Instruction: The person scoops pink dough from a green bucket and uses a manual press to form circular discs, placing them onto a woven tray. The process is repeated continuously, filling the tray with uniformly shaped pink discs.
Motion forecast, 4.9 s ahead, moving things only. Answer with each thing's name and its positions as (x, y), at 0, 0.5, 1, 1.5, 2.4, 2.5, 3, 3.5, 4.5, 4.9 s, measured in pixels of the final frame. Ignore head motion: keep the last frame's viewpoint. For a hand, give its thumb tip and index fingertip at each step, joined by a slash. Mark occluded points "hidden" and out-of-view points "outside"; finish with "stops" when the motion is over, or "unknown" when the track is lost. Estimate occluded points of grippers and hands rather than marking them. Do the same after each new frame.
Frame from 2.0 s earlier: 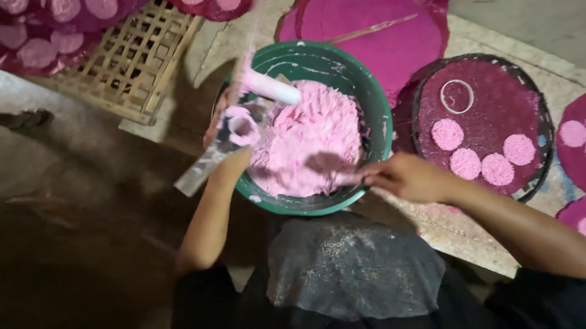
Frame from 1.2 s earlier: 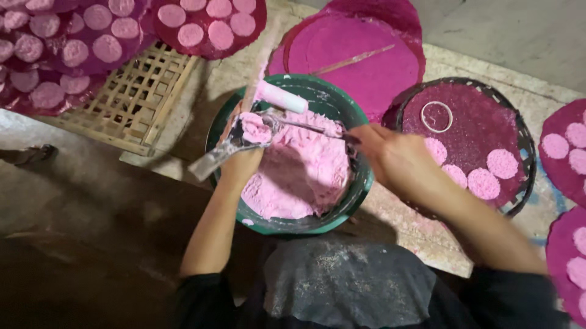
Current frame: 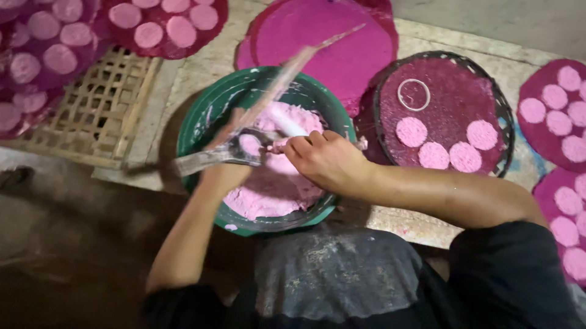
wooden dough press with brass nozzle: (252, 139) (334, 153) (476, 200) (502, 184) (543, 159) (544, 158) (462, 163) (460, 122) (438, 116) (450, 114)
thin dough-scooping spatula: (307, 146) (250, 164) stops
white ring mold: (414, 94) (414, 94) (414, 94) (414, 94) (414, 134) (411, 135) (426, 142) stops
black woven tray with mesh liner: (443, 119) (443, 119) (443, 119) (443, 119) (452, 125) (458, 122) stops
left hand: (255, 140)/(240, 110) (319, 189)/(324, 183) (454, 207)/(450, 187) (479, 204)/(473, 184) (399, 161)/(407, 139) (398, 165)/(409, 151) (428, 109)/(449, 94) (399, 76)/(414, 77) (389, 65)/(405, 70) (401, 64)/(416, 67)
right hand: (309, 160)/(303, 150) (417, 131)/(373, 83) (559, 225)/outside (548, 238)/(500, 197) (553, 211)/(506, 178) (553, 211)/(506, 178) (523, 182)/(473, 194) (498, 131)/(478, 166) (465, 134)/(451, 144) (477, 128)/(466, 142)

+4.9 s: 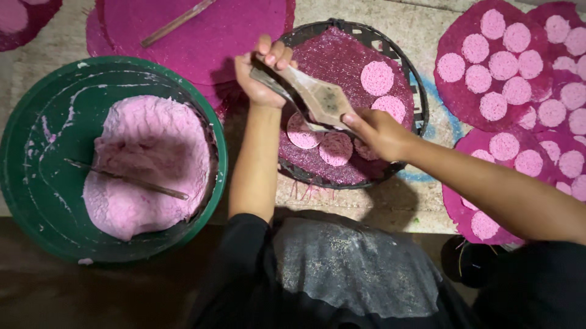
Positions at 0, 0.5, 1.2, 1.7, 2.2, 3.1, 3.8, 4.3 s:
wooden dough press with brass nozzle: (319, 102) (321, 103) (414, 113) (455, 141) (459, 143) (455, 134) (426, 125) (365, 95)
white ring mold: (305, 131) (305, 131) (308, 126) (353, 110) (354, 111) stops
left hand: (247, 48)/(262, 51) (262, 61)/(279, 49) (308, 151)/(299, 97) (345, 111)/(346, 77) (335, 102)/(342, 86) (276, 105)/(284, 93) (354, 80)/(346, 68) (289, 35)/(313, 56)
right hand: (349, 117)/(351, 127) (354, 125)/(345, 120) (429, 155)/(396, 141) (466, 183)/(434, 156) (472, 186)/(435, 165) (469, 173)/(432, 151) (443, 160)/(411, 159) (394, 106)/(396, 131)

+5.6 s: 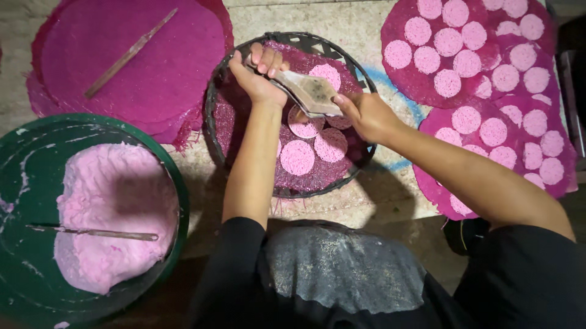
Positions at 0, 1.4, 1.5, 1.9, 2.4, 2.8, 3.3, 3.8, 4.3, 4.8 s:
wooden dough press with brass nozzle: (308, 93) (387, 107) (389, 110) (398, 111) (399, 118) (395, 118) (400, 120) (403, 122) (318, 232) (282, 302)
white ring mold: (306, 121) (306, 120) (306, 120) (305, 119) (305, 120) (304, 120) (305, 120) (281, 96) (257, 92) (257, 92)
left hand: (236, 48)/(256, 62) (298, 125)/(292, 118) (297, 132)/(289, 126) (306, 112)/(304, 113) (291, 114)/(305, 105) (302, 126)/(314, 117) (310, 141)/(302, 93) (292, 117)/(269, 64) (323, 221)/(331, 201) (261, 284)/(275, 253)
right hand: (338, 98)/(344, 109) (407, 132)/(381, 138) (408, 135)/(382, 140) (416, 140)/(388, 141) (414, 147)/(388, 147) (413, 148)/(386, 147) (414, 151)/(388, 146) (417, 154)/(391, 151) (365, 241)/(374, 197) (330, 307)/(330, 279)

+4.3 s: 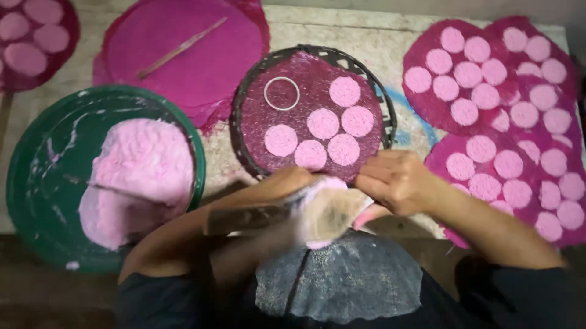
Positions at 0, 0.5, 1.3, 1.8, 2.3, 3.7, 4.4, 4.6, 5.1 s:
wooden dough press with brass nozzle: (316, 215) (271, 270) (23, 171) (37, 160) (51, 153) (112, 163) (49, 142) (58, 128) (51, 134)
thin dough-scooping spatula: (119, 191) (119, 191) (112, 189) (120, 158) (170, 217) (133, 169) (113, 125) (136, 151) (162, 150)
left hand: (322, 208)/(333, 192) (255, 253)/(273, 229) (62, 182)/(51, 172) (62, 160)/(52, 152) (75, 159)/(52, 143) (124, 165)/(105, 133) (79, 137)/(23, 103) (81, 124)/(29, 93) (79, 130)/outside
right hand: (358, 224)/(372, 185) (314, 270)/(320, 253) (138, 207)/(136, 184) (141, 166)/(146, 159) (183, 225)/(168, 221) (131, 183)/(123, 173) (134, 161)/(102, 127) (129, 179)/(107, 155) (157, 174)/(146, 152)

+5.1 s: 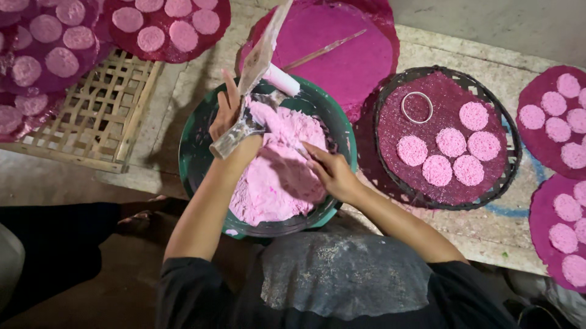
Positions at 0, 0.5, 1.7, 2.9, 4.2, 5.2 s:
wooden dough press with brass nozzle: (251, 110) (239, 111) (388, 169) (556, 186) (542, 185) (443, 161)
thin dough-scooping spatula: (293, 142) (314, 108) (264, 179) stops
white ring mold: (417, 107) (417, 107) (417, 107) (417, 107) (419, 173) (434, 170)
black woven tray with mesh liner: (447, 137) (447, 137) (447, 137) (438, 139) (463, 141) (463, 141)
left hand: (269, 111)/(222, 66) (256, 133)/(255, 115) (365, 196)/(376, 178) (378, 98)/(378, 87) (414, 194)/(413, 141) (379, 110)/(393, 115)
right hand: (311, 163)/(304, 141) (342, 134)/(333, 113) (485, 139)/(498, 68) (547, 241)/(514, 198) (545, 232)/(506, 199) (476, 174)/(462, 203)

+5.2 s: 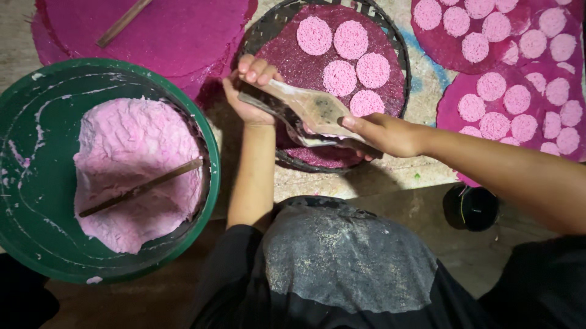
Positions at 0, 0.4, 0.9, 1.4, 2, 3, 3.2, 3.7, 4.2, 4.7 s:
wooden dough press with brass nozzle: (313, 113) (316, 102) (313, 111) (307, 99) (397, 95) (388, 82) (332, 90) (303, 78) (300, 61) (336, 49)
white ring mold: (300, 133) (300, 133) (300, 133) (300, 133) (302, 130) (304, 87) stops
left hand: (221, 73)/(242, 74) (240, 53)/(251, 59) (243, 63)/(254, 66) (232, 46)/(246, 57) (303, 155)/(294, 100) (307, 62)/(289, 28) (270, 17)/(289, 11) (228, 21)/(239, 40) (227, 2)/(238, 20) outside/(287, 6)
right hand: (347, 120)/(351, 150) (346, 114)/(353, 124) (348, 117)/(350, 142) (339, 109)/(343, 124) (425, 143)/(387, 119) (414, 120)/(385, 141) (369, 90)/(358, 121) (333, 80)/(342, 105) (326, 71)/(332, 74) (365, 54)/(373, 63)

